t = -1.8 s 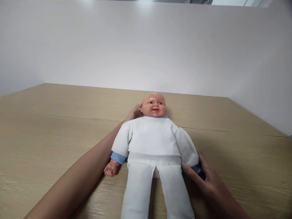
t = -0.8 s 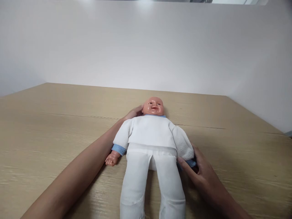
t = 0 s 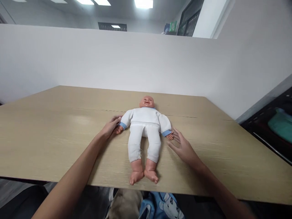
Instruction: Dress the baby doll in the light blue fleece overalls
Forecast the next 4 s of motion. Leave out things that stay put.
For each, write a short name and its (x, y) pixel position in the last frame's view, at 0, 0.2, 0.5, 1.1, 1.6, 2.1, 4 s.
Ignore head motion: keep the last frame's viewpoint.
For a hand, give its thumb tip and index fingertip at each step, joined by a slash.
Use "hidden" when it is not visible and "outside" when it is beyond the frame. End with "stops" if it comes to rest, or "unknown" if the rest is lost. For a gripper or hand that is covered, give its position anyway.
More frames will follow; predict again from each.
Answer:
light blue fleece overalls: (160, 206) (160, 206) (160, 206) outside (164, 212) (159, 129) (152, 133)
left hand: (122, 116)/(123, 117) (112, 142)/(111, 136) outside/(149, 213) outside (178, 205)/(168, 169) unknown
right hand: (168, 141)/(173, 129) (196, 178)/(201, 166) (183, 210)/(185, 200) outside (180, 197)/(175, 170) (171, 108)/(164, 109) (164, 143)/(151, 132)

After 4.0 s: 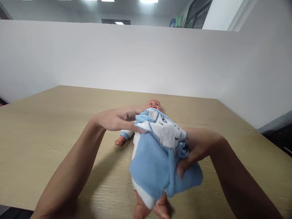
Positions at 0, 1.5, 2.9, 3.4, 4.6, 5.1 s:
light blue fleece overalls: (162, 155) (157, 180) (148, 186) (149, 184) (154, 172) (159, 171)
left hand: (145, 137)/(153, 130) (150, 195)/(148, 182) (135, 185)/(134, 178) (133, 188)/(134, 170) (136, 176)/(139, 146) (154, 162)/(162, 151)
right hand: (182, 180)/(162, 157) (151, 192)/(148, 169) (151, 180)/(153, 175) (149, 187)/(145, 169) (159, 150)/(157, 154) (164, 149)/(160, 148)

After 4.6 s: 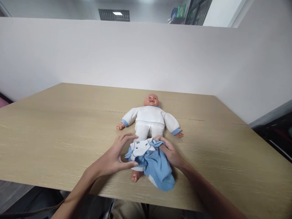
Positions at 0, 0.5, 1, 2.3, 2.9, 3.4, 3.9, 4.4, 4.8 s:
light blue fleece overalls: (151, 160) (157, 159) (162, 158) (159, 158) (161, 157) (163, 156) (160, 167) (162, 171) (164, 174)
left hand: (136, 162)/(139, 138) (151, 151)/(159, 142) (153, 153)/(156, 150) (156, 151)/(153, 148) (150, 162)/(161, 157) (155, 166)/(162, 161) (160, 167)/(163, 159) (159, 165)/(161, 152) (156, 165)/(158, 152)
right hand: (156, 142)/(154, 145) (160, 142)/(157, 141) (169, 136)/(162, 136) (171, 158)/(166, 162) (174, 161)/(163, 164) (173, 157)/(168, 149) (156, 178)/(158, 172) (167, 175)/(166, 173) (167, 178)/(170, 170)

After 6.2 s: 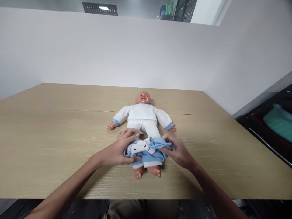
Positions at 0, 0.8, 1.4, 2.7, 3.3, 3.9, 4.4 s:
baby doll in white outfit: (143, 122) (143, 122) (143, 122) (143, 122) (138, 126) stops
light blue fleece overalls: (147, 152) (142, 149) (140, 136) (140, 135) (138, 140) (139, 135) (139, 136)
left hand: (140, 160)/(143, 144) (128, 139)/(131, 135) (131, 113)/(131, 117) (127, 120)/(127, 124) (125, 118)/(123, 122) (126, 118)/(128, 120) (126, 120)/(126, 122)
right hand: (159, 146)/(161, 146) (157, 138)/(155, 140) (152, 115)/(151, 117) (154, 120)/(153, 122) (151, 121)/(154, 123) (156, 120)/(154, 119) (155, 122)/(155, 124)

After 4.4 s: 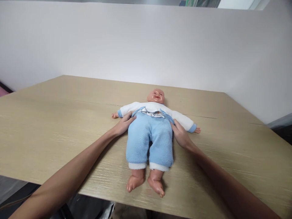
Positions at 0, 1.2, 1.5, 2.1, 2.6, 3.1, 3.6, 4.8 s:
right hand: (170, 122)/(169, 124) (171, 122)/(167, 121) (170, 119)/(167, 116) (169, 120)/(170, 123) (157, 93)/(153, 100) (132, 108)/(129, 108) (140, 103)/(135, 99) (145, 103)/(146, 106)

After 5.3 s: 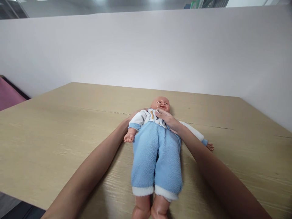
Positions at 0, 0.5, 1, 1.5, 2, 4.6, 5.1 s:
baby doll in white outfit: (158, 133) (158, 132) (159, 134) (158, 134) (160, 139) (156, 135) (155, 136)
right hand: (155, 112)/(156, 116) (156, 112)/(155, 114) (167, 110)/(167, 115) (196, 145)/(197, 133) (198, 126)/(203, 117) (193, 139)/(192, 130) (194, 138)/(195, 125)

